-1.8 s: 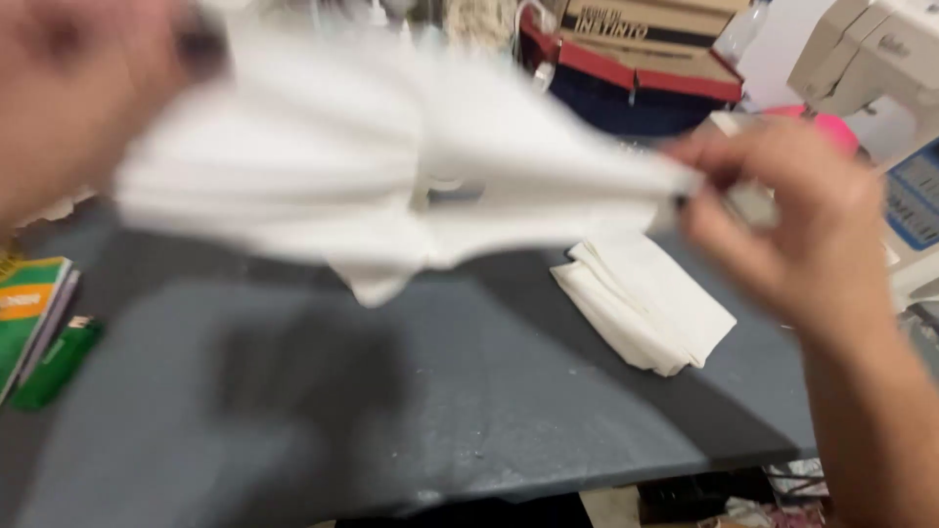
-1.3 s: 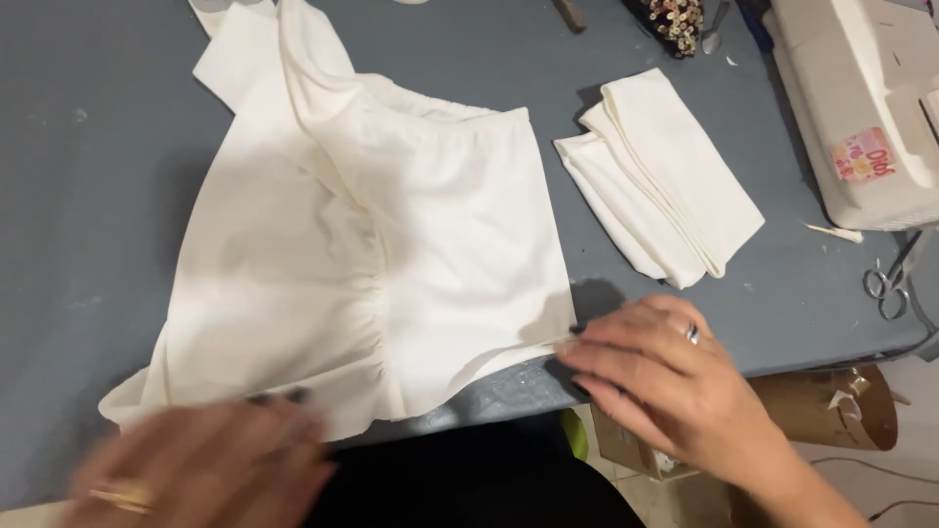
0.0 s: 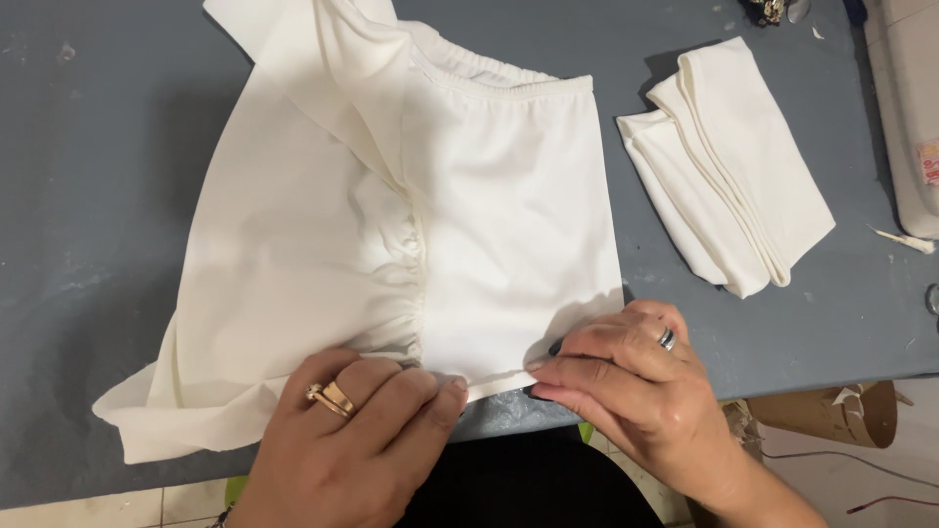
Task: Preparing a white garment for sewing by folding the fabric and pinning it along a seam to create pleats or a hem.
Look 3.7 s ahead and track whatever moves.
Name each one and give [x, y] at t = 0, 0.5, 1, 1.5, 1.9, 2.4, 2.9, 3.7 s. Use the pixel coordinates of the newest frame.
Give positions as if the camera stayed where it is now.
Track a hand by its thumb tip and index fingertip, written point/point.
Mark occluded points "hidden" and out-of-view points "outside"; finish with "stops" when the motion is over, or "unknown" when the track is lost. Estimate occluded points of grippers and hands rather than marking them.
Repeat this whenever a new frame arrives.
left hand: [448, 391]/[458, 391] [447, 391]/[428, 410] [456, 357]/[428, 379] [458, 351]/[461, 354] [482, 477]/[482, 438] [520, 470]/[499, 377] [497, 392]/[493, 373] [479, 389]/[464, 398]
right hand: [540, 390]/[540, 363] [549, 397]/[543, 379] [546, 366]/[552, 361] [544, 378]/[499, 383] [546, 369]/[479, 376] [555, 368]/[549, 348] [555, 376]/[546, 349] [564, 400]/[559, 386]

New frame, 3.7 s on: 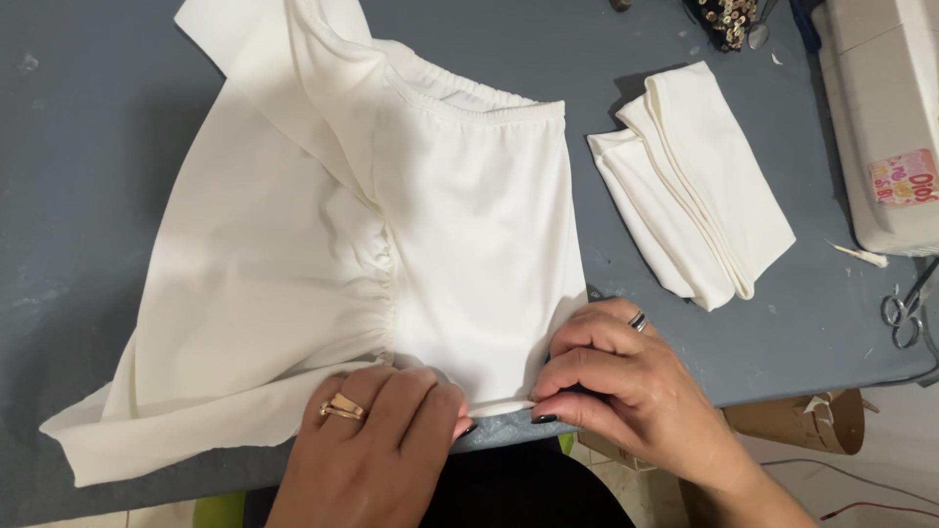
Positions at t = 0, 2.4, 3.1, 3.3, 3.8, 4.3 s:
green-headed sewing pin: hidden hidden [555, 415] [533, 407] [474, 385] [470, 387]
left hand: [458, 400]/[443, 409] [452, 407]/[461, 397] [454, 409]/[467, 384] [456, 408]/[467, 379] [440, 414]/[452, 386] [451, 419]/[455, 392]

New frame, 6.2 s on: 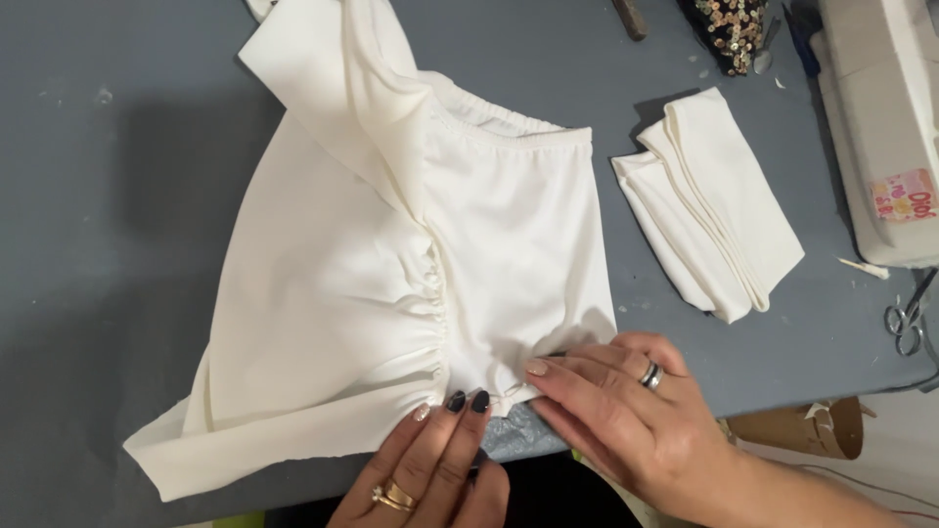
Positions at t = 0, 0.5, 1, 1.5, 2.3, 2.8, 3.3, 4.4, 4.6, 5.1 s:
white gathered garment: [411, 264] [473, 272] [469, 263] [462, 270] [463, 261] [461, 261] [455, 263] [454, 262] [453, 263] [446, 264]
left hand: [500, 471]/[487, 486] [579, 473]/[564, 455] [374, 466]/[401, 434] [487, 450]/[473, 460] [503, 405]/[504, 404] [514, 415]/[520, 403] [525, 417]/[531, 410] [513, 415]/[514, 428] [512, 428]/[510, 417] [498, 428]/[498, 421]
right hand: [540, 405]/[534, 369] [690, 337]/[652, 316] [564, 418]/[562, 401] [574, 425]/[562, 397] [553, 401]/[545, 376] [551, 406]/[545, 384] [576, 406]/[566, 380] [546, 427]/[541, 403] [541, 416]/[547, 407] [540, 418]/[537, 399]

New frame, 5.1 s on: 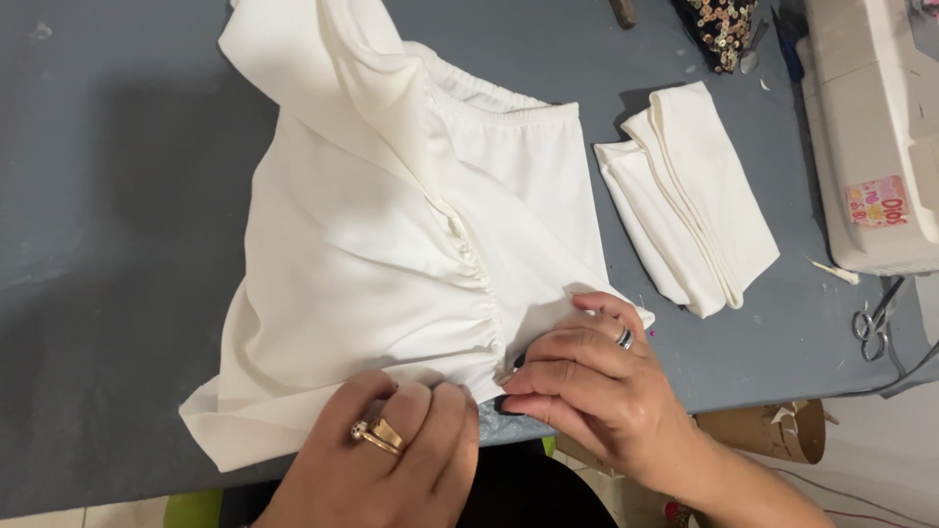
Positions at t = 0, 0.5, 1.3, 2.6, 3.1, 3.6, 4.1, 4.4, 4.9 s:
left hand: [465, 409]/[467, 402] [481, 413]/[480, 406] [487, 380]/[486, 387] [467, 407]/[477, 403] [489, 418]/[469, 427] [429, 419]/[451, 422] [486, 420]/[441, 415] [442, 411]/[445, 416] [407, 384]/[420, 416]

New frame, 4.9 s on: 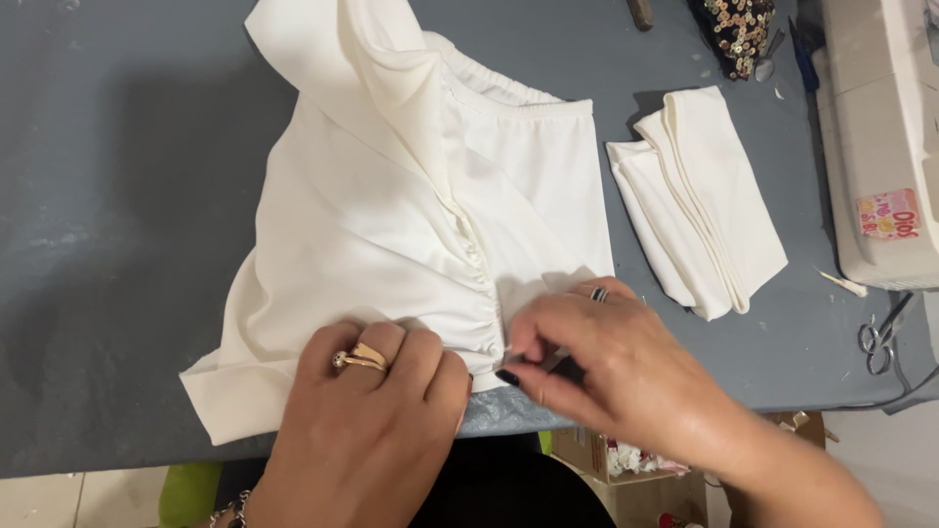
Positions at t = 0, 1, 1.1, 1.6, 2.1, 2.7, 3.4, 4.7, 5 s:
white gathered garment: [430, 232] [434, 227] [434, 225] [432, 222] [430, 224] [438, 220] [429, 234] [770, 226] hidden
left hand: [414, 366]/[425, 400] [503, 379]/[511, 368] [495, 379]/[505, 376] [507, 370]/[478, 385] [504, 347]/[464, 378] [465, 347]/[462, 374] [450, 391]/[449, 404] unknown
right hand: [514, 375]/[526, 371] [542, 393]/[538, 378] [545, 394]/[539, 380] [545, 376]/[541, 370] [533, 365]/[538, 360] [548, 370]/[512, 383] [534, 378]/[500, 380] outside unknown

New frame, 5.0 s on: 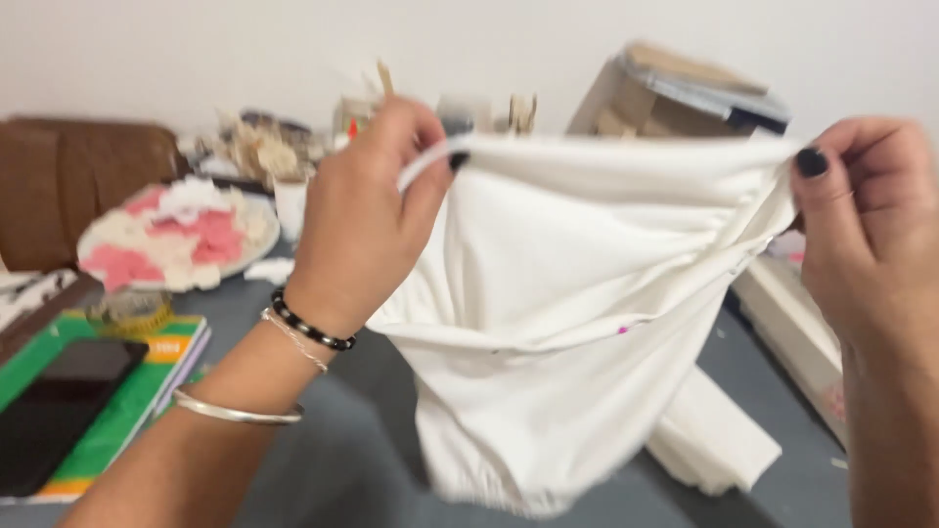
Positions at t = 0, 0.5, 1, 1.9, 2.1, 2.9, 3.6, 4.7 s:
white gathered garment: [572, 301] [502, 291] [483, 390] [500, 375] [509, 377] [513, 378] [480, 404] [477, 401]
pink-headed sewing pin: [621, 330] hidden hidden [487, 455] [495, 461] [485, 468] hidden hidden
green-headed sewing pin: [499, 351] hidden hidden hidden [456, 388] [516, 384] [436, 485] hidden
left hand: [441, 167]/[426, 142] [350, 238]/[358, 246] [377, 499]/[375, 461] [440, 427]/[442, 416] [417, 412]/[430, 404] [445, 403]/[474, 401] [403, 520]/[422, 491] [430, 524]/[421, 517]
right hand: [811, 154]/[811, 155] [700, 289]/[691, 291] [662, 449]/[648, 437] [686, 375]/[666, 355] [699, 365]/[677, 345] [681, 449]/[664, 425] outside/[558, 510] [493, 514]/[475, 506]

